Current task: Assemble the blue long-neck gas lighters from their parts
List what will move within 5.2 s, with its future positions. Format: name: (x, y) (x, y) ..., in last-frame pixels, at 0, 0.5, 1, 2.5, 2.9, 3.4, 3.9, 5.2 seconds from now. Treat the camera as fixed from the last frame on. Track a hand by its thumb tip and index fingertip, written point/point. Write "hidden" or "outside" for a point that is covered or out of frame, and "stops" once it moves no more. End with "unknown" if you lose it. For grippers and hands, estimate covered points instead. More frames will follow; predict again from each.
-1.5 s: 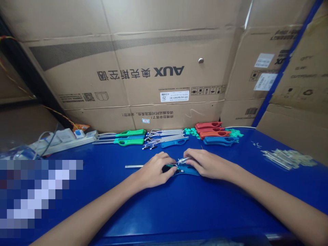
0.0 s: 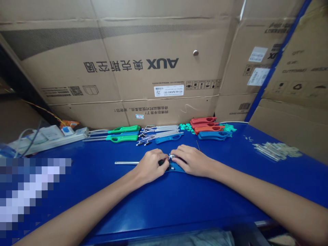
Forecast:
left hand: (167, 159)/(168, 165) (171, 167)/(168, 160) (171, 166)/(168, 161) (171, 163)/(166, 158) (171, 162)/(167, 159) (171, 163)/(170, 158) (171, 163)/(169, 158) (170, 163)/(169, 155)
right hand: (173, 159)/(171, 156) (176, 161)/(173, 160) (178, 160)/(173, 159) (180, 154)/(174, 154) (183, 156)/(174, 157) (185, 156)/(174, 156) (178, 157)/(174, 157) (178, 156)/(176, 157)

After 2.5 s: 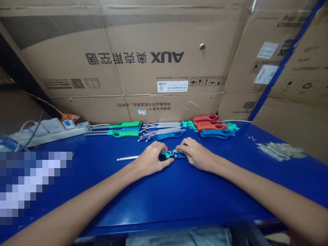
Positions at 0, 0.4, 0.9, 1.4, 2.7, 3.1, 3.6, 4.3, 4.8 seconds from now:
left hand: (173, 159)/(167, 154) (173, 159)/(168, 156) (173, 160)/(172, 155) (173, 160)/(171, 154) (172, 160)/(171, 152) (172, 160)/(170, 152) (172, 160)/(167, 153) (172, 160)/(174, 150) (172, 159)/(174, 151)

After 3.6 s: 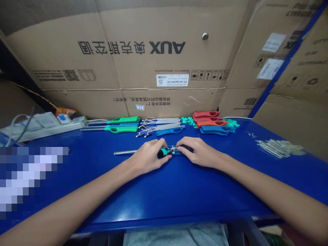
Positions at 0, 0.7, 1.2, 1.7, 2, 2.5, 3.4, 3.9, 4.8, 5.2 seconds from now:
left hand: (171, 156)/(166, 149) (170, 156)/(172, 146) (170, 155)/(173, 147) (169, 154)/(172, 146) (168, 154)/(170, 143) (169, 155)/(169, 149) (170, 155)/(172, 149) (169, 156)/(171, 149) (170, 156)/(174, 150) (170, 156)/(173, 147)
right hand: (179, 148)/(176, 149) (178, 148)/(178, 148) (181, 141)/(177, 144) (184, 148)/(181, 145) (183, 146)/(180, 146) (183, 146)/(178, 146) (186, 148)/(182, 149) (186, 147)/(183, 150) (188, 144)/(182, 148) (188, 142)/(183, 146)

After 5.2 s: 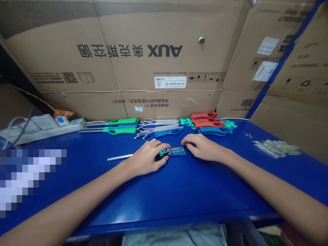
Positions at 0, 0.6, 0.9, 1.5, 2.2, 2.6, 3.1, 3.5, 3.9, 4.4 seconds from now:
blue lighter shell cover: (168, 133) (168, 133) (168, 133) (167, 132) (174, 119) (166, 146) (164, 152) stops
left hand: (168, 157)/(172, 148) (144, 135)/(144, 133) (153, 137)/(158, 135) (153, 137)/(154, 140) (160, 149)/(160, 147) (144, 141)/(147, 140) (145, 157)/(145, 156) (146, 156)/(147, 156) (147, 157)/(147, 158) (145, 156)/(146, 159)
right hand: (187, 143)/(181, 147) (211, 125)/(207, 124) (196, 133)/(192, 133) (182, 135)/(179, 137) (176, 137)/(172, 129) (176, 151)/(172, 142) (173, 156)/(168, 148) stops

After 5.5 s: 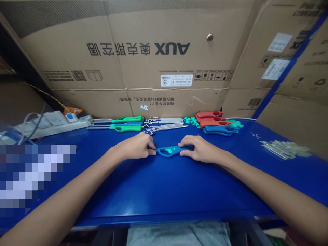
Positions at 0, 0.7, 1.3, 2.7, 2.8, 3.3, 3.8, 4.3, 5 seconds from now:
blue long-neck lighter body with metal tube: (167, 152) (166, 146) (168, 144) (177, 147) (177, 147) (174, 148) (174, 146) (178, 133) (178, 134)
blue lighter shell cover: (173, 150) (173, 144) (174, 143) (187, 146) (187, 146) (183, 147) (181, 145) (182, 133) (182, 134)
small green plastic collar: hidden hidden hidden hidden hidden (176, 134) (161, 137) (139, 121) (145, 130)
left hand: (155, 153)/(154, 157) (165, 153)/(165, 145) (167, 144)/(163, 145) (168, 150)/(168, 148) (168, 150)/(168, 148) (166, 144)/(167, 131) (161, 140)/(166, 135) (140, 123)/(143, 119) (147, 132)/(151, 129)
right hand: (180, 153)/(178, 148) (182, 147)/(178, 144) (179, 147)/(177, 147) (193, 121)/(191, 120) (193, 121)/(191, 121) (181, 131)/(176, 131) (178, 153)/(175, 141) (185, 136)/(181, 134) (186, 137)/(183, 134)

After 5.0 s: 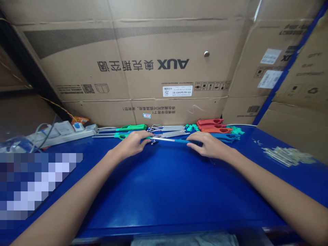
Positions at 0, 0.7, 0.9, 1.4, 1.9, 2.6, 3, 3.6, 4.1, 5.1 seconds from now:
blue long-neck lighter body with metal tube: (180, 141) (179, 153) (182, 158) (182, 156) (180, 152) (178, 152) (178, 153) (178, 155) (177, 151) (172, 149)
blue lighter shell cover: (184, 141) (222, 152) (216, 154) (187, 157) (185, 152) (183, 153) (182, 153) (182, 155) (182, 151) (180, 149)
small green plastic collar: (149, 138) (159, 152) (169, 157) (169, 157) (165, 153) (168, 154) (169, 155) (171, 156) (169, 152) hidden
left hand: (151, 140)/(154, 137) (164, 156)/(167, 152) (172, 161)/(177, 160) (170, 160)/(174, 155) (167, 157)/(170, 151) (170, 157)/(174, 150) (171, 158)/(175, 151) (172, 158)/(176, 155) (171, 155)/(169, 153) (170, 155)/(168, 144)
right hand: (188, 145)/(185, 142) (180, 156)/(179, 158) (175, 160)/(177, 163) (185, 163)/(177, 149) (186, 157)/(179, 147) (182, 157)/(175, 147) (182, 157)/(175, 147) (182, 158)/(175, 149) (181, 154)/(176, 144) (182, 155)/(179, 145)

